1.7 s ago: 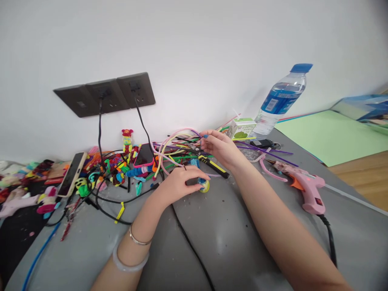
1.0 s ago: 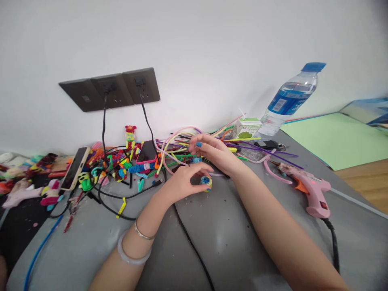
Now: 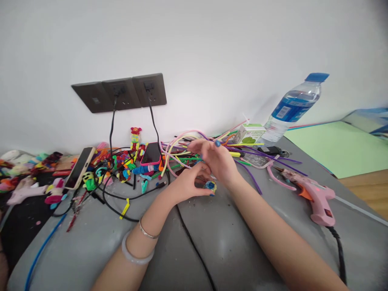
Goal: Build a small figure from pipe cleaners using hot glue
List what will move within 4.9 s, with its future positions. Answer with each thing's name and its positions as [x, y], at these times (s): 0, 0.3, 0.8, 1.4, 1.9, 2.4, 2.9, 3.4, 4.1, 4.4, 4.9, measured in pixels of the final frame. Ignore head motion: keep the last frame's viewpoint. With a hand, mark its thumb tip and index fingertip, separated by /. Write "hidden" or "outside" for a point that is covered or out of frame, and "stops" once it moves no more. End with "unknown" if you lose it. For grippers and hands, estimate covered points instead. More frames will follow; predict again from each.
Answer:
right hand: [216, 139]/[205, 160] [218, 167]/[233, 178] [208, 173]/[228, 180] [200, 184]/[218, 189] [201, 182]/[217, 187] [200, 182]/[217, 186] [200, 180]/[217, 186] [199, 181]/[216, 187] [197, 180]/[216, 186] [207, 156]/[221, 170] [196, 157]/[201, 161]

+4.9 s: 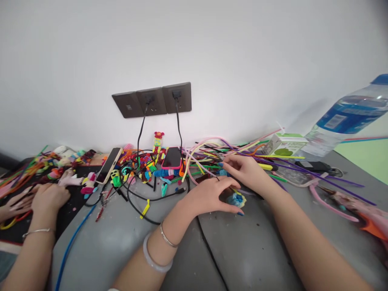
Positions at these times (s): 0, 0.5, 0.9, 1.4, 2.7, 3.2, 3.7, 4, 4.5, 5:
blue and yellow pipe cleaner figure: [238, 200] [237, 192] [220, 168] [212, 168] [207, 160] [209, 160] [225, 174] [226, 176] [223, 170] [212, 160]
left hand: [247, 216]/[243, 193] [243, 195]/[238, 184] [211, 162]/[211, 159] [205, 158]/[206, 159] [207, 159]/[201, 160] [211, 159]/[205, 161] [227, 178]/[226, 172] [226, 179]/[224, 171] [220, 170]/[223, 161] [211, 161]/[211, 153]
right hand: [221, 165]/[226, 170] [227, 155]/[223, 167] [234, 151]/[220, 159] [226, 158]/[222, 157] [218, 165]/[221, 167] [228, 160]/[226, 161] [229, 159]/[229, 165] [228, 161]/[231, 165] [227, 158]/[224, 164] [219, 161]/[220, 162]

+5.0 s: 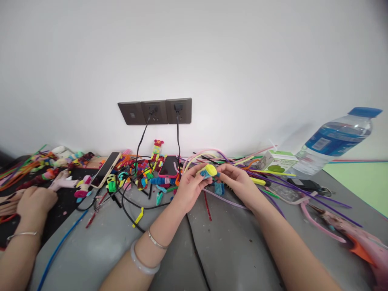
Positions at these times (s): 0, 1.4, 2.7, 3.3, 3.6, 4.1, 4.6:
blue and yellow pipe cleaner figure: [208, 172] [207, 173] [209, 180] [202, 172] [200, 171] stops
left hand: [207, 173]/[208, 165] [210, 175]/[206, 166] [209, 177]/[211, 178] [201, 176]/[200, 173] [202, 173]/[199, 172] [201, 172]/[198, 171] [205, 172]/[197, 169]

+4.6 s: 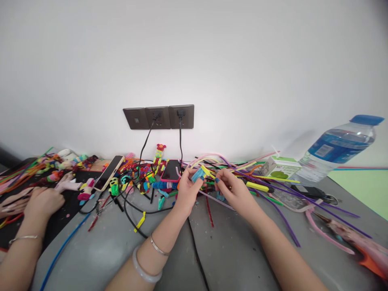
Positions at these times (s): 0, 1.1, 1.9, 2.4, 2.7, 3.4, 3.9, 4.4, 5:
blue and yellow pipe cleaner figure: [201, 174] [209, 186] [208, 185] [209, 182] [211, 180] [212, 177] [213, 179] [215, 182] [209, 182]
left hand: [207, 177]/[199, 173] [209, 192]/[211, 188] [209, 183]/[214, 182] [208, 180]/[212, 172] [209, 179]/[210, 169] [219, 193]/[211, 167] [216, 192]/[213, 172] [206, 188]/[217, 177] [207, 189]/[208, 170]
right hand: [217, 181]/[217, 183] [216, 184]/[216, 181] [211, 187]/[208, 193] [210, 186]/[204, 189] [209, 185]/[206, 185] [212, 179]/[211, 184] [211, 183]/[205, 181] [211, 184]/[209, 180] [215, 180]/[213, 179]

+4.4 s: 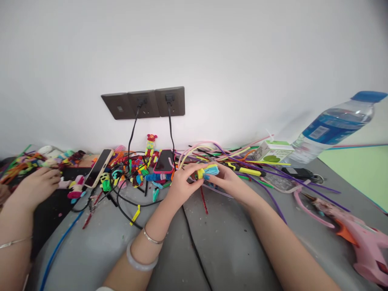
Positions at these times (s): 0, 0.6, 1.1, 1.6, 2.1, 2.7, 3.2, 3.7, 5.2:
left hand: [200, 178]/[210, 166] [200, 178]/[202, 160] [207, 178]/[202, 165] [208, 174]/[204, 166] [209, 174]/[205, 165] [208, 173]/[206, 168] [205, 173]/[202, 165] [206, 178]/[198, 169] [204, 170]/[200, 161]
right hand: [204, 175]/[202, 170] [208, 170]/[206, 169] [208, 167]/[210, 169] [211, 168]/[211, 172] [215, 165]/[213, 167] [212, 168]/[211, 171] [213, 166]/[209, 166] [211, 168]/[209, 169] [217, 167]/[216, 171]

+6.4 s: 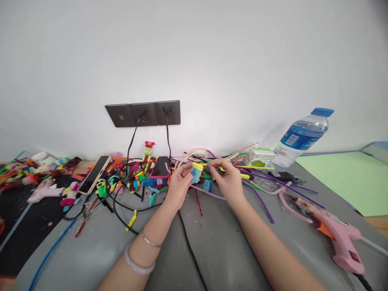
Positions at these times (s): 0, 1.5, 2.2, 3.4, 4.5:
blue and yellow pipe cleaner figure: [196, 172] [193, 168] [198, 174] [205, 188] [212, 200]
left hand: [197, 171]/[194, 165] [194, 170]/[192, 164] [198, 172]/[201, 169] [206, 188]/[206, 178] [211, 202]/[221, 200]
right hand: [211, 166]/[209, 167] [207, 167]/[207, 169] [210, 166]/[209, 164] [217, 203]/[222, 207] [222, 231]/[232, 243]

